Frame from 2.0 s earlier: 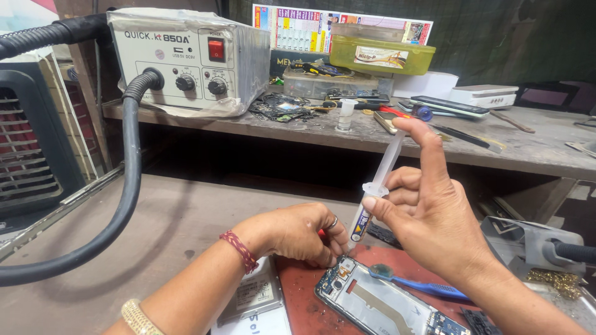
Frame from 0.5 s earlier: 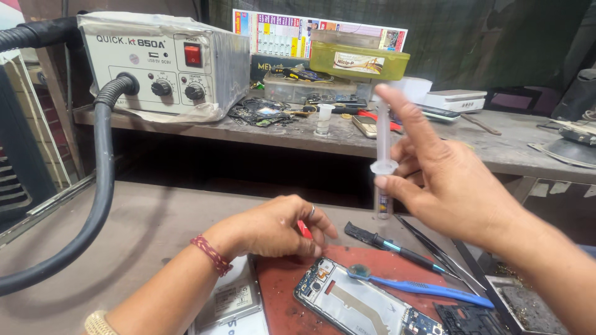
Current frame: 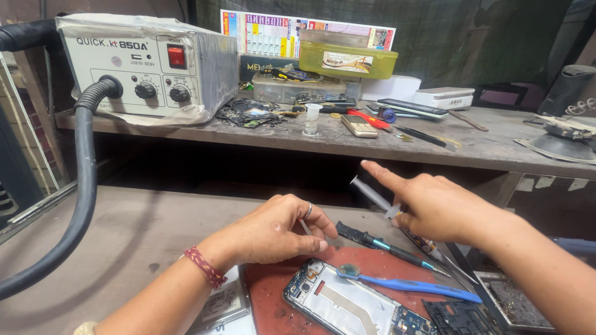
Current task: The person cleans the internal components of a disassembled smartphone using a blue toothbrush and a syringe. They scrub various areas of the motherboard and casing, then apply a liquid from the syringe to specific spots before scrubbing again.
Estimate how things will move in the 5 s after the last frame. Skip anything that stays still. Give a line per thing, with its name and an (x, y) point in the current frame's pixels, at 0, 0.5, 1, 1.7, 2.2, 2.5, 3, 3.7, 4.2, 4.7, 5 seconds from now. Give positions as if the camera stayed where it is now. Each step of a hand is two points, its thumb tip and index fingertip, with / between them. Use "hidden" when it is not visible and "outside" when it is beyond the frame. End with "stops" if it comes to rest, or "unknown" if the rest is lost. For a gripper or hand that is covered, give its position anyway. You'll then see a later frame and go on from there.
clear plastic syringe: (391, 210) (385, 229) (377, 226) (342, 220) stops
blue toothbrush: (410, 285) (410, 285) (410, 285) (404, 289) (387, 269) (360, 242) (356, 249) (344, 263) (342, 264) (341, 264) (337, 265)
small red tool: hidden hidden hidden (294, 240) (291, 238) (288, 236) (283, 234) stops
left hand: (319, 248)/(330, 237) (318, 249)/(334, 240) (314, 252)/(331, 241) (306, 266)/(318, 255) (305, 259)/(318, 252) (301, 265)/(314, 255) (290, 263)/(308, 254) (305, 264)/(315, 256) (298, 277)/(310, 263) (293, 280)/(311, 259) (293, 282)/(311, 261)
right hand: (400, 222)/(361, 159) (393, 241)/(368, 206) (394, 234)/(395, 228) (398, 294)/(400, 285) (389, 271)/(393, 270) (362, 246)/(356, 243) (352, 246)/(349, 251) (340, 263)/(341, 274) (338, 272)/(335, 273) (328, 275)/(328, 275) (327, 273)/(322, 278)

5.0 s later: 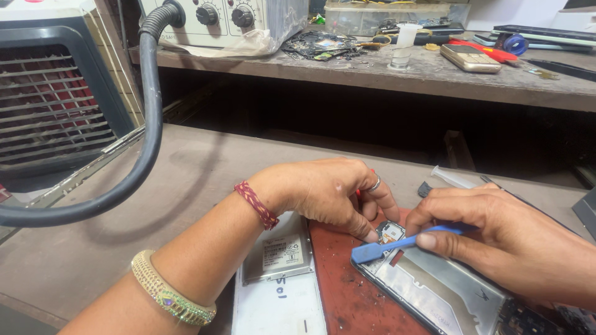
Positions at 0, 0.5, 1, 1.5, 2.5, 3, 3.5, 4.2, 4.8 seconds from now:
blue toothbrush: (430, 234) (431, 230) (434, 233) (435, 236) (427, 219) (425, 221) (424, 224) stops
right hand: (414, 240)/(404, 245) (415, 244)/(407, 242) (413, 252)/(411, 249) (421, 255)/(413, 248) (413, 237)/(403, 232) (410, 238)/(399, 232) (409, 243)/(397, 236) (407, 244)/(402, 241) (410, 240)/(399, 235)

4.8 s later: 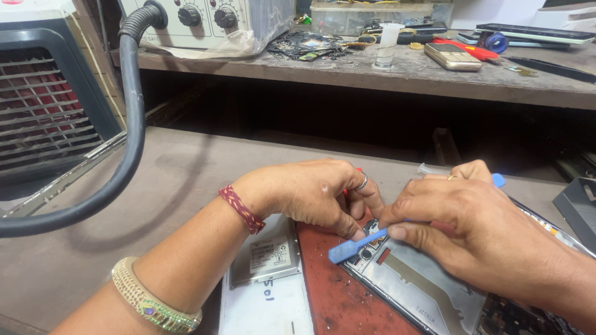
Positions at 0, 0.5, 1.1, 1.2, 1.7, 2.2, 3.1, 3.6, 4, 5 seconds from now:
blue toothbrush: (406, 223) (411, 221) (422, 220) (419, 219) (425, 221) (431, 208) (427, 214) (421, 218) (424, 214) (419, 218)
right hand: (394, 237)/(384, 232) (394, 236)/(383, 233) (398, 236)/(391, 231) (397, 238)/(393, 230) (398, 238)/(396, 233) (412, 222)/(410, 222) (400, 229)/(396, 230) (395, 231)/(389, 231) (399, 231)/(396, 229) (395, 233)/(391, 231)

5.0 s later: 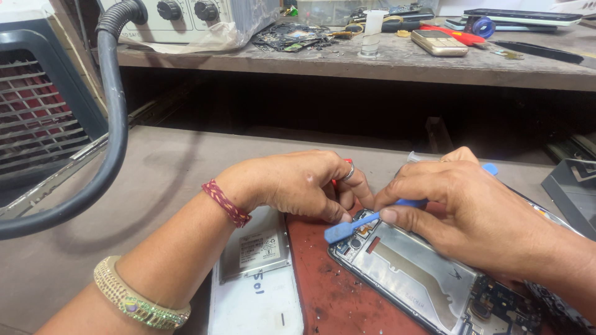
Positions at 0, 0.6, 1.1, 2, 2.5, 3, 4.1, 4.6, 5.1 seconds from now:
blue toothbrush: (407, 204) (391, 212) (391, 222) (408, 212) (410, 214) (408, 214) (406, 215) (410, 215) (412, 210)
small red tool: (336, 180) (335, 181) (336, 180) (345, 164) stops
right hand: (383, 220)/(380, 219) (383, 226)/(374, 223) (382, 234)/(379, 233) (392, 234)/(382, 231) (396, 237)/(387, 229) (394, 236)/(389, 231) (392, 235)/(391, 230) (394, 238)/(394, 230) (395, 232)/(391, 226)

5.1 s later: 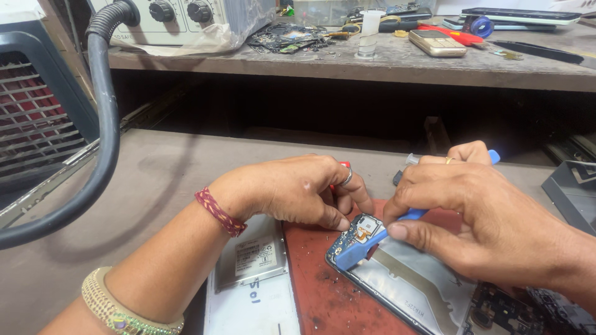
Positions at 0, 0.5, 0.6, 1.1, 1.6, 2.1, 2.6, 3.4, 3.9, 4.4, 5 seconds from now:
blue toothbrush: (412, 215) (405, 220) (406, 215) (398, 219) (400, 212) (394, 216) (400, 209) (397, 218) (396, 219) (403, 206) (393, 218)
right hand: (394, 238)/(390, 231) (389, 241)/(397, 235) (388, 238)/(388, 230) (383, 242)/(388, 234) (380, 234)/(379, 226) (376, 236)/(376, 228) (379, 227)/(375, 219) (374, 241)/(377, 235) (377, 244)/(378, 237) (379, 225)/(379, 221) (373, 243)/(377, 237)

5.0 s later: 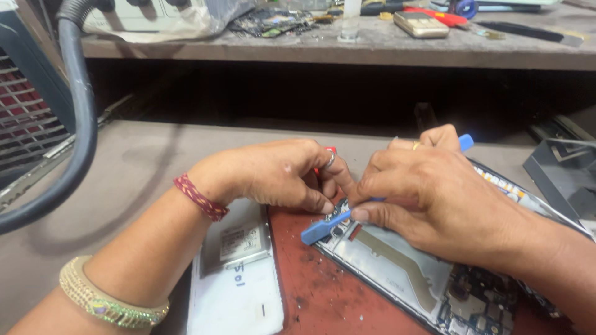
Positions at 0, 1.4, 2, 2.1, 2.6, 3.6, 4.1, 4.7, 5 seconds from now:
blue toothbrush: (377, 200) (409, 184) (411, 184) (408, 183) (404, 186) (395, 189) (398, 181) (392, 190) (397, 183)
right hand: (358, 225)/(362, 219) (381, 204)/(380, 202) (384, 203)/(380, 201) (386, 202)/(382, 200) (386, 205)/(384, 202) (369, 209)/(367, 203) (370, 201)/(370, 194) (372, 209)/(367, 201) (372, 201)/(370, 195)

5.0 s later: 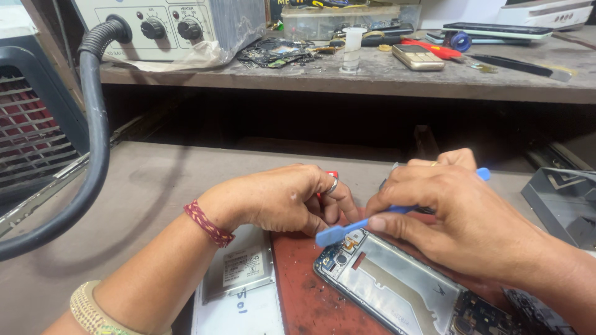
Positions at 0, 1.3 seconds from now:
blue toothbrush: (398, 209) (415, 199)
right hand: (374, 227)/(371, 221) (390, 212)/(392, 212)

